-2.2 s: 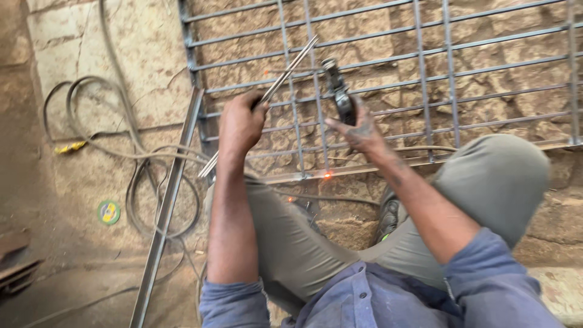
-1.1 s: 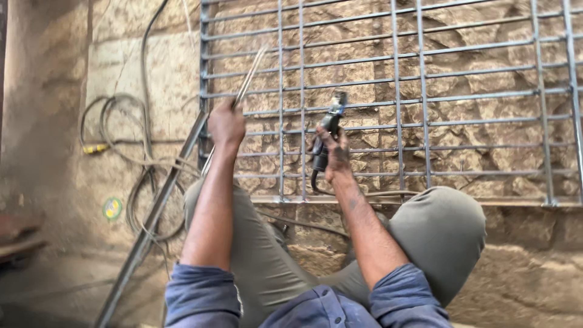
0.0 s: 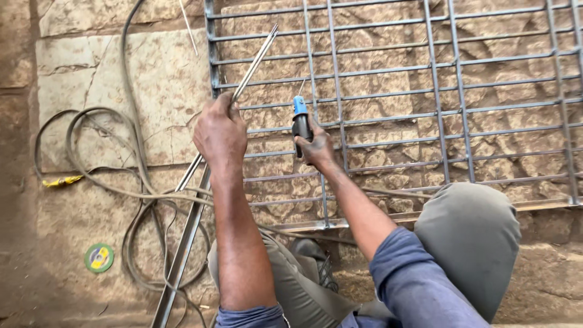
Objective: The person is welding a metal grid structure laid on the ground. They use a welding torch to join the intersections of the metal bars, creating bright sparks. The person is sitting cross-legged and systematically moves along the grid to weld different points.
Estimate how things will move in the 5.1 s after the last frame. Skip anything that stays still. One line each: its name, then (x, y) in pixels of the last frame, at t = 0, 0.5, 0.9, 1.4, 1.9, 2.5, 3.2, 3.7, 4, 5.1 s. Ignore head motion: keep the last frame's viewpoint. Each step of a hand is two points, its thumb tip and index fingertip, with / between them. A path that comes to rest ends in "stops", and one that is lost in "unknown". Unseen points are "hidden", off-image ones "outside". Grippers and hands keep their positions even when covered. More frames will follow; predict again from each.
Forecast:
black and blue electrode holder: (302, 124) (295, 125) (293, 125) (290, 126) (291, 124) (288, 124) (287, 125) (300, 121) stops
bundle of welding rods: (227, 108) (243, 109) (247, 111) (253, 112) (255, 112) (254, 113) (252, 117) (251, 118) stops
left hand: (235, 105)/(231, 97) (250, 108)/(249, 95) (255, 109)/(255, 101) (262, 109)/(262, 103) (263, 108)/(263, 100) (261, 111)/(262, 106) (257, 115)/(262, 108) (262, 113)/(263, 108) stops
right hand: (295, 139)/(309, 112) (292, 136)/(305, 116) (289, 138)/(301, 123) (287, 141)/(304, 116) (287, 139)/(300, 119) (285, 139)/(302, 118) (284, 140)/(301, 115) (294, 135)/(304, 127) (297, 134)/(305, 129) (294, 135)/(313, 114)

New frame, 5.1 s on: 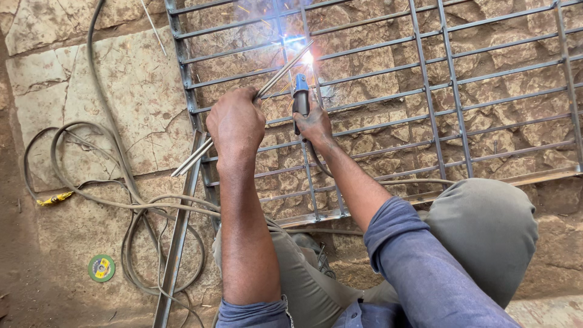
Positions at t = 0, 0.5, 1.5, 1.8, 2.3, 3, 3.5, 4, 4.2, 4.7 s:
black and blue electrode holder: (302, 101) (300, 100) (297, 78) (342, 46) (340, 59) hidden hidden (531, 120) (582, 80) outside
bundle of welding rods: (243, 108) (241, 109) (236, 102) (237, 69) (235, 38) (336, 61) (435, 102) (404, 53) (376, 41) (361, 80)
left hand: (253, 102)/(254, 96) (251, 103)/(254, 94) (250, 95)/(248, 87) (242, 77)/(237, 51) (240, 57)/(240, 54) (335, 73)/(335, 71) (432, 106)/(447, 82) (406, 59)/(400, 45) (380, 64)/(377, 58) (357, 92)/(357, 81)
right hand: (296, 116)/(315, 91) (295, 116)/(315, 90) (297, 102)/(308, 70) (337, 74)/(347, 32) (334, 79)/(360, 45) outside outside (552, 128)/(521, 120) (568, 90)/(569, 70) outside

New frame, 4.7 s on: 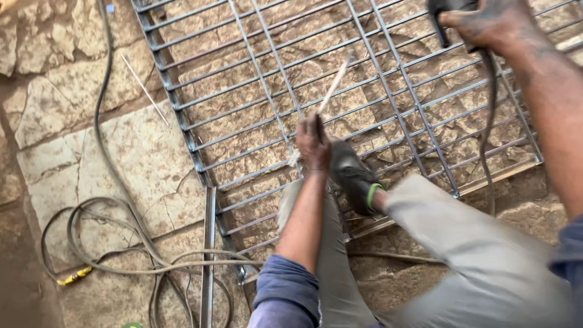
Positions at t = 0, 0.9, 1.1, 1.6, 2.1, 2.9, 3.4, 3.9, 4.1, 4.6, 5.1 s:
black and blue electrode holder: (457, 13) (323, 111) (322, 111) (320, 111) (321, 112) (320, 113) (320, 114) (318, 114) (320, 108) (329, 106) (330, 106)
bundle of welding rods: (321, 111) (288, 125) (289, 123) (292, 127) (296, 126) (297, 128) (297, 131) (296, 133) stops
left hand: (320, 121)/(318, 113) (290, 129)/(285, 117) (291, 129)/(286, 117) (296, 131)/(292, 120) (299, 130)/(294, 118) (301, 131)/(295, 120) (301, 134)/(295, 124) stops
right hand: (444, 22)/(460, 17) (332, 127)/(323, 98) (330, 128)/(323, 98) (327, 124)/(318, 100) (330, 126)/(319, 105) (328, 128)/(320, 100) (327, 130)/(319, 102) (326, 130)/(321, 102) (325, 126)/(321, 95) (332, 124)/(331, 96) (333, 124)/(333, 93)

